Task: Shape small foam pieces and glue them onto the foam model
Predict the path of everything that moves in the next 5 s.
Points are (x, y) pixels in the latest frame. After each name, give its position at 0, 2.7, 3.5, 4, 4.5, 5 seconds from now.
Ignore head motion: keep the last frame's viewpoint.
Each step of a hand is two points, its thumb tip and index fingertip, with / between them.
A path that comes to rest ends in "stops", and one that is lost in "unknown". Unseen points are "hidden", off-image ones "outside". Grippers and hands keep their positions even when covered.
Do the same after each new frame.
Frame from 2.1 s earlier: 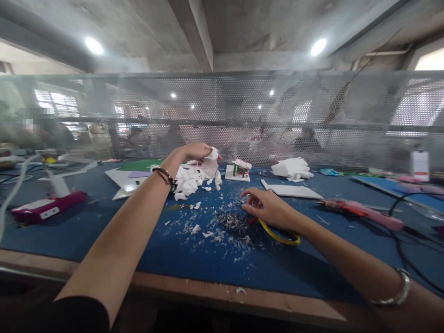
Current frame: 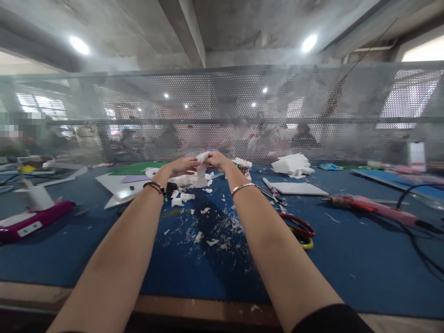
thin white foam sheet: (201, 170) hidden (197, 147) (196, 144) (225, 195) (234, 219)
right hand: (198, 156)/(197, 157) (206, 154)/(209, 148) (210, 157)/(209, 157) (214, 146)/(213, 147) (233, 174)/(226, 169) (241, 236)/(238, 241)

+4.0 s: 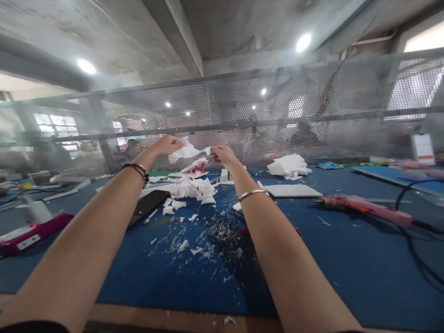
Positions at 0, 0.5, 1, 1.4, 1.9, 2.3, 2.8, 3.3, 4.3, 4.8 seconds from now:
thin white foam sheet: (187, 152) (211, 201) (222, 226) (224, 224) (224, 220) (223, 225) (224, 225) (222, 227) (225, 221) (225, 229)
left hand: (184, 144)/(182, 148) (212, 184)/(209, 188) (211, 256)/(214, 247) (218, 264)/(210, 257) (211, 248)/(209, 246) (212, 245)/(214, 245) (216, 254)/(219, 255) (218, 240)/(206, 249) (227, 253)/(224, 247) (222, 267)/(223, 269)
right hand: (205, 152)/(206, 153) (215, 181)/(211, 175) (227, 242)/(225, 247) (216, 245)/(218, 253) (218, 256)/(219, 250) (227, 243)/(222, 249) (230, 254)/(229, 257) (230, 247)/(235, 251) (232, 254)/(230, 247) (238, 265)/(227, 253)

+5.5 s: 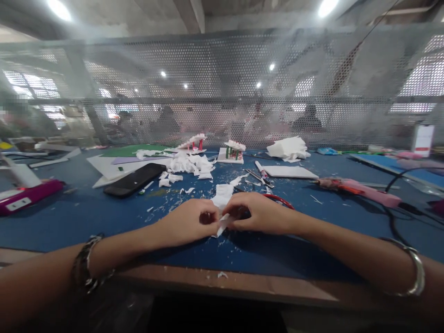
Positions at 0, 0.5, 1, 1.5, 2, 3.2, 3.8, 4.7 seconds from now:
thin white foam sheet: (223, 203) (223, 203) (218, 208) (218, 203) (216, 206) (239, 183) (240, 194) (242, 198)
left hand: (220, 225)/(213, 235) (217, 223)/(208, 232) (204, 238)/(218, 226) (213, 227)/(213, 235) (205, 226)/(204, 225) (243, 169)/(236, 183) (243, 175)/(243, 183) (238, 176)/(239, 184)
right hand: (228, 228)/(223, 223) (226, 223)/(229, 223) (219, 239)/(220, 231) (226, 233)/(224, 237) (227, 225)/(226, 224) (243, 174)/(245, 172) (246, 179)/(242, 174) (244, 186)/(238, 181)

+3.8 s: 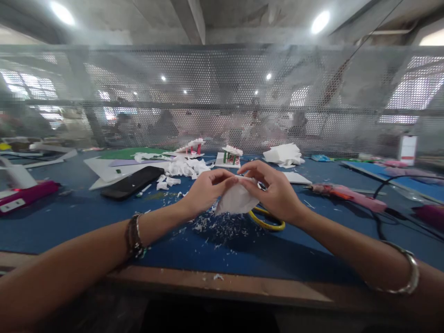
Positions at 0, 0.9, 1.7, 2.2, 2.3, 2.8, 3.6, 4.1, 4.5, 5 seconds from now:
thin white foam sheet: (236, 198) (238, 202) (236, 207) (240, 200) (240, 199) (240, 202) stops
left hand: (239, 180)/(239, 187) (235, 180)/(235, 188) (235, 188)/(239, 194) stops
right hand: (242, 183)/(238, 178) (240, 190)/(234, 185) (239, 188)/(241, 190) (242, 183)/(243, 185) (242, 182)/(244, 184) (241, 183)/(243, 184) (241, 184)/(240, 181) (244, 187)/(239, 189) (247, 184)/(238, 189) (243, 190)/(235, 189)

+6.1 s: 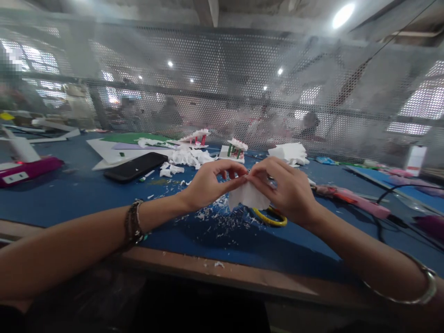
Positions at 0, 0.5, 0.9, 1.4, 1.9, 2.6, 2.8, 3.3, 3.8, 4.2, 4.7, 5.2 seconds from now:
thin white foam sheet: (248, 195) (248, 194) (246, 196) (241, 192) (239, 195) (234, 192) (234, 191) (240, 189) (242, 188) stops
left hand: (248, 180)/(246, 178) (244, 178)/(244, 178) (245, 178)/(241, 178) (241, 174)/(237, 176) (245, 178)/(242, 180) (248, 175)/(243, 178) (249, 178)/(243, 180) (248, 183)/(250, 184) (249, 177)/(245, 177) (244, 175)/(243, 177) (245, 179)/(242, 181) (244, 180)/(242, 180)
right hand: (250, 179)/(250, 180) (251, 173)/(253, 178) (249, 173)/(251, 176) (247, 183)/(244, 178) (250, 188)/(242, 183) (257, 191)/(247, 188) (257, 193)/(247, 188) (259, 192)/(250, 190) (258, 187)/(247, 180) (254, 186)/(245, 179) (253, 183)/(248, 183) (250, 177)/(250, 179)

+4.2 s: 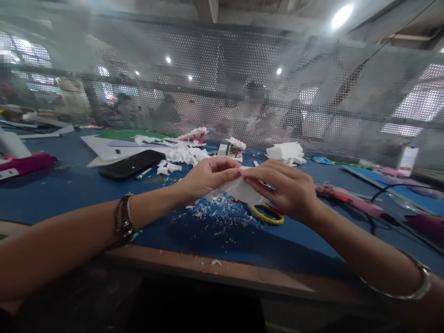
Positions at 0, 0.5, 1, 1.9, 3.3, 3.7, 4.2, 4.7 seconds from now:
right hand: (252, 184)/(242, 177) (251, 181)/(245, 181) (247, 175)/(247, 178) (247, 178)/(244, 180) (247, 174)/(253, 177) (247, 176)/(252, 178) (250, 178)/(252, 181) (252, 177)/(246, 175)

